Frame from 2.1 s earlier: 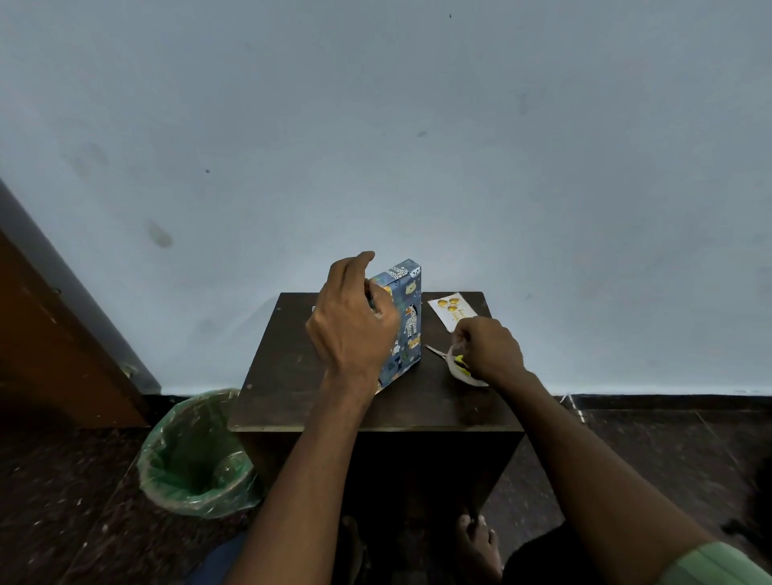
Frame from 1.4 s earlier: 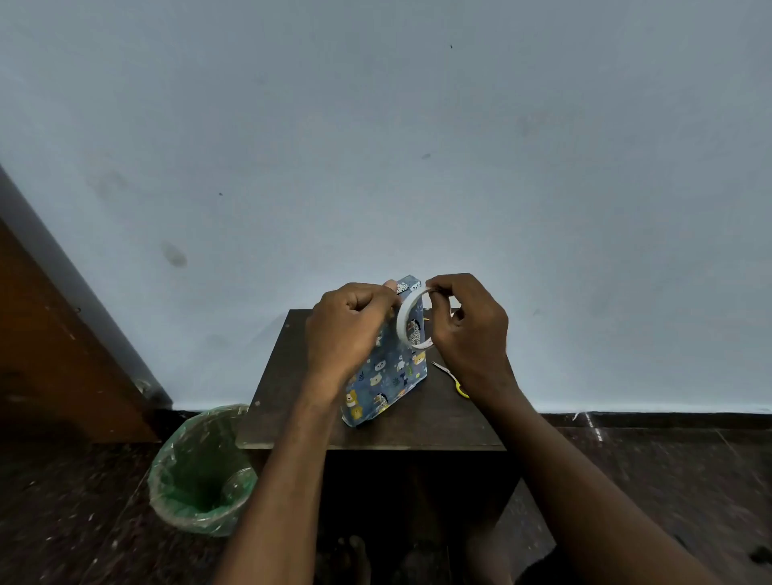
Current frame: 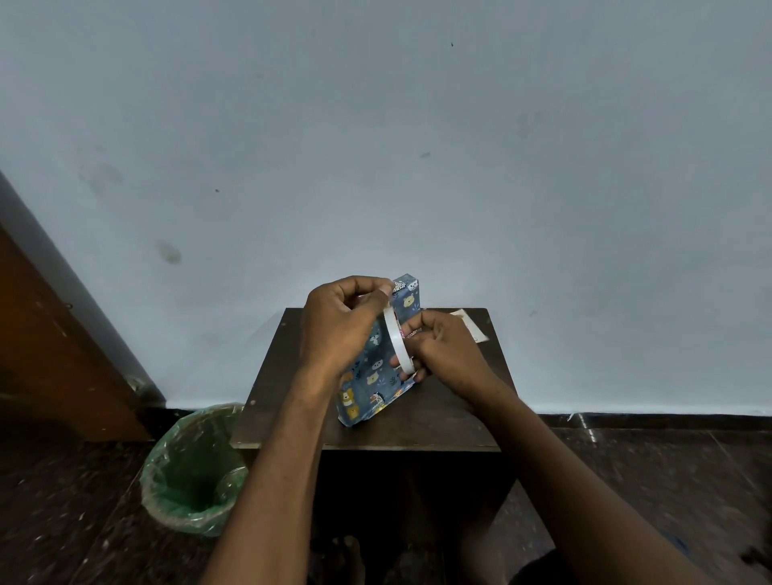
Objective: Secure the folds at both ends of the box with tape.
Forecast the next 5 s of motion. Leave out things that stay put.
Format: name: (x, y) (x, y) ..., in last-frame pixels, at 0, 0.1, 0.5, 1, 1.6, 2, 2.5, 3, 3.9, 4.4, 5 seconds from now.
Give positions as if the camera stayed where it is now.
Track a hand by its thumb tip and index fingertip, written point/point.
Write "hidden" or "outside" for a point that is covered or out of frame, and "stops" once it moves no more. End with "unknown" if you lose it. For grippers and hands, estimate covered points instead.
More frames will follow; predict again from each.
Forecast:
roll of clear tape: (399, 339) (398, 339) (402, 344) (398, 348) (396, 354) (393, 358) (398, 355) (398, 349) stops
yellow-handled scissors: (453, 383) (453, 383) (453, 383) (453, 383) (453, 383) (453, 383) (453, 383) (452, 378) (441, 329) (431, 327) (431, 329)
left hand: (385, 285)/(389, 286) (383, 282)/(388, 283) (401, 300)/(395, 283) (402, 303)/(401, 287) (413, 315)/(414, 298) (412, 317)/(416, 302) (408, 304)/(413, 300) (382, 315)/(407, 297) (379, 314)/(406, 294) (381, 317)/(409, 299) (387, 318)/(407, 292)
right hand: (407, 343)/(401, 341) (408, 347)/(402, 342) (410, 344)/(406, 338) (430, 313)/(426, 303) (415, 296)/(414, 294) (416, 298)/(415, 296) (455, 348)/(450, 356) (463, 384)/(467, 369) (460, 340)/(438, 322) (446, 341)/(427, 317) (447, 340)/(427, 322)

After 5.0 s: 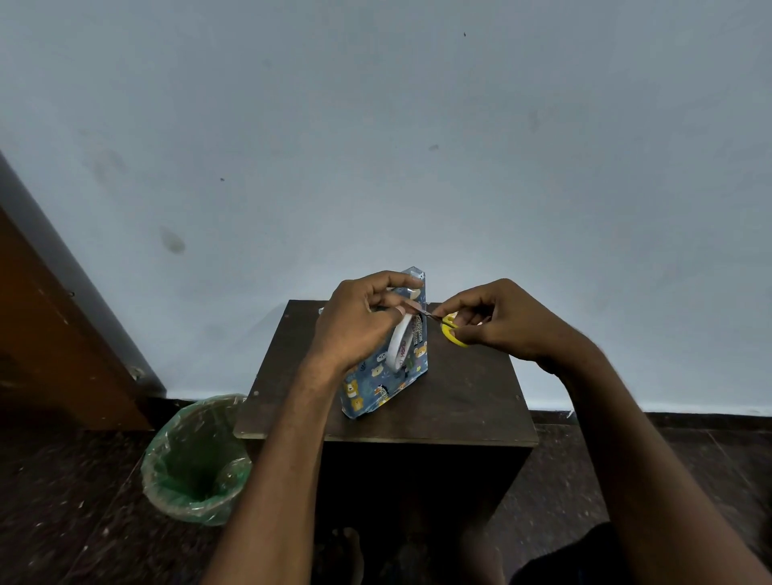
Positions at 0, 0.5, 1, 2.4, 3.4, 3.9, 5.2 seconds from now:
roll of clear tape: (402, 341) (403, 345) (403, 345) (446, 373) (439, 395) stops
yellow-handled scissors: (443, 321) (455, 363) (445, 377) (441, 389) stops
left hand: (395, 310)/(416, 284) (405, 307)/(409, 279) (404, 308)/(409, 279) (382, 319)/(382, 246) (366, 322)/(349, 288) (370, 325)/(358, 299) (351, 317)/(343, 304)
right hand: (455, 333)/(435, 315) (468, 378)/(456, 367) (454, 357)/(454, 355) (447, 349)/(432, 347) (376, 317)/(374, 296) (376, 315)/(371, 295) (370, 296)/(368, 300)

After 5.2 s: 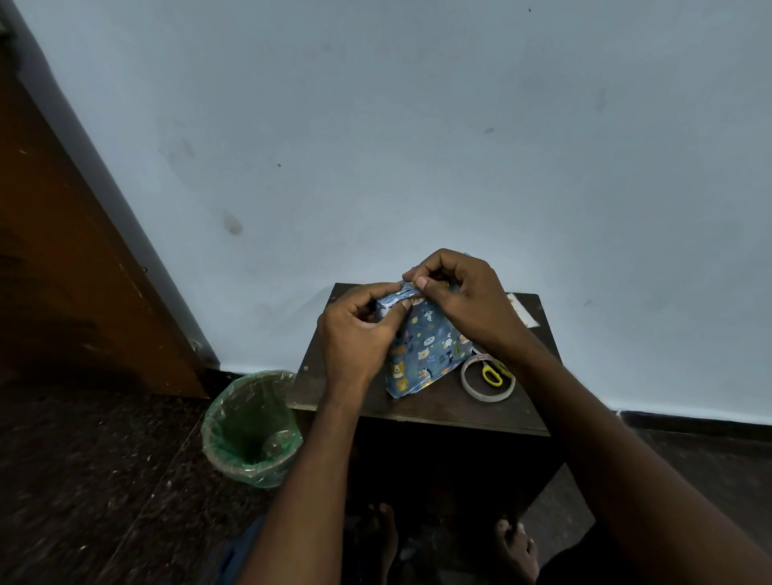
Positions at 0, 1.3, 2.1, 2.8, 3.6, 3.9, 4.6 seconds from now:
box wrapped in blue patterned paper: (423, 335) (419, 337) (440, 326) (441, 326) (433, 337) (430, 336) (439, 330)
roll of clear tape: (487, 378) (487, 378) (487, 378) (500, 307) (471, 277) (469, 283) (459, 289)
left hand: (401, 299)/(394, 286) (399, 307)/(389, 286) (419, 301)/(412, 273) (422, 290)/(416, 271) (435, 281)/(437, 278) (431, 279)/(432, 273) (430, 270)/(437, 272)
right hand: (422, 279)/(419, 283) (417, 295)/(405, 285) (484, 348)/(476, 351) (490, 321)/(498, 326) (446, 293)/(455, 294) (442, 296)/(452, 297) (446, 286)/(454, 306)

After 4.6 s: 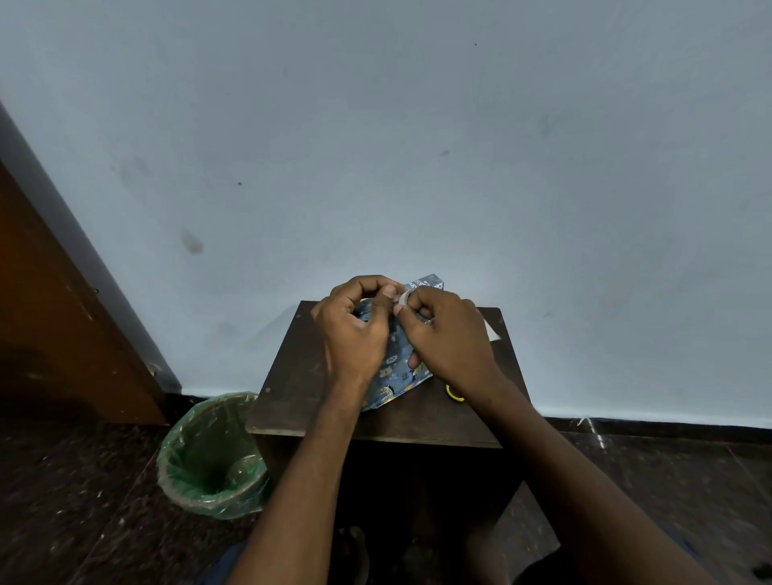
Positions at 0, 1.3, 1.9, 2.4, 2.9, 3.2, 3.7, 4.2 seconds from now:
roll of clear tape: (413, 308) (396, 346) (398, 349) (398, 349) (397, 355) stops
yellow-handled scissors: (454, 390) (454, 390) (454, 390) (454, 390) (447, 378) (445, 372) (472, 356) (459, 317)
left hand: (386, 288)/(393, 291) (389, 288)/(392, 288) (382, 284)/(384, 282) (405, 313)/(400, 290) stops
right hand: (402, 304)/(410, 324) (408, 319)/(412, 302) (407, 322)/(412, 321) (426, 323)/(415, 299) (456, 378)/(456, 372) (452, 373)/(455, 370) (481, 359)/(483, 345) (473, 323)/(456, 315)

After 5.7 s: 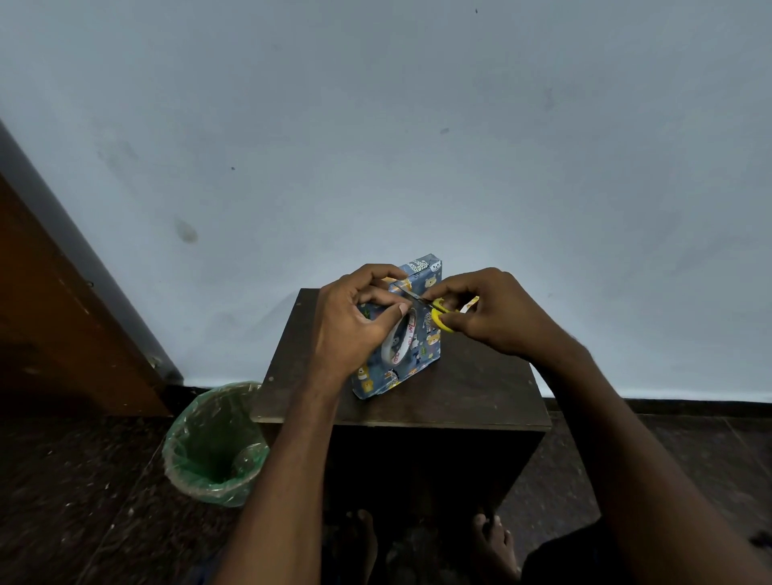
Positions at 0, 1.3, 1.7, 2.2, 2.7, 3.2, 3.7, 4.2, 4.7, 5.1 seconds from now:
box wrapped in blue patterned paper: (397, 333) (398, 330) (399, 336) (382, 339) (383, 334) stops
roll of clear tape: (398, 338) (396, 338) (370, 346) (332, 365) (330, 354) (328, 357) (327, 357) (323, 357) (330, 362) (332, 367)
yellow-handled scissors: (433, 306) (456, 372) stops
left hand: (403, 306)/(400, 277) (394, 303)/(390, 263) (363, 300)/(370, 255) (328, 314)/(349, 288) (314, 303)/(338, 282) (322, 302)/(347, 286) (332, 301)/(358, 294) (333, 303)/(355, 286) (332, 303)/(353, 283) (361, 297)/(358, 312)
right hand: (439, 316)/(425, 298) (470, 356)/(455, 348) (389, 301)/(380, 275) (377, 309)/(370, 294) (377, 298)/(368, 293) (368, 317)/(373, 297) (369, 317)/(375, 296) (368, 328)/(359, 297) (363, 332)/(362, 288) (365, 336)/(356, 284)

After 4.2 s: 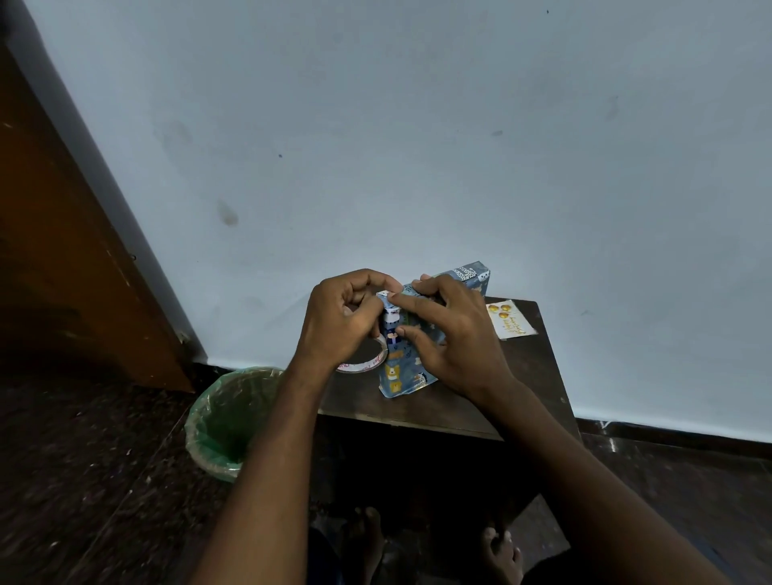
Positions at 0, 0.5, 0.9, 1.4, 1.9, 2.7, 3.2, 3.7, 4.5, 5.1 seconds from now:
box wrapped in blue patterned paper: (416, 334) (419, 332) (419, 333) (430, 332) (432, 331) (435, 332) (435, 334) (439, 342) (446, 340) (447, 339)
roll of clear tape: (358, 351) (364, 357) (367, 362) (366, 365) (368, 362) (368, 353) (391, 334) (476, 312) (497, 313) (496, 316)
left hand: (374, 297)/(396, 283) (372, 297)/(393, 280) (404, 295)/(397, 309) (410, 314)/(392, 320) (408, 310)/(393, 311) (395, 305)/(388, 306) (393, 272)/(409, 257) (472, 275)/(480, 242) (491, 272)/(495, 262) (489, 270)/(492, 269)
right hand: (405, 327)/(399, 295) (400, 330)/(403, 286) (401, 334)/(397, 281) (461, 288)/(473, 254) (470, 294)/(485, 267) (484, 301)/(485, 277) (473, 305)/(473, 279) (488, 312)/(479, 264) (505, 284)/(490, 272) (501, 286)/(486, 275)

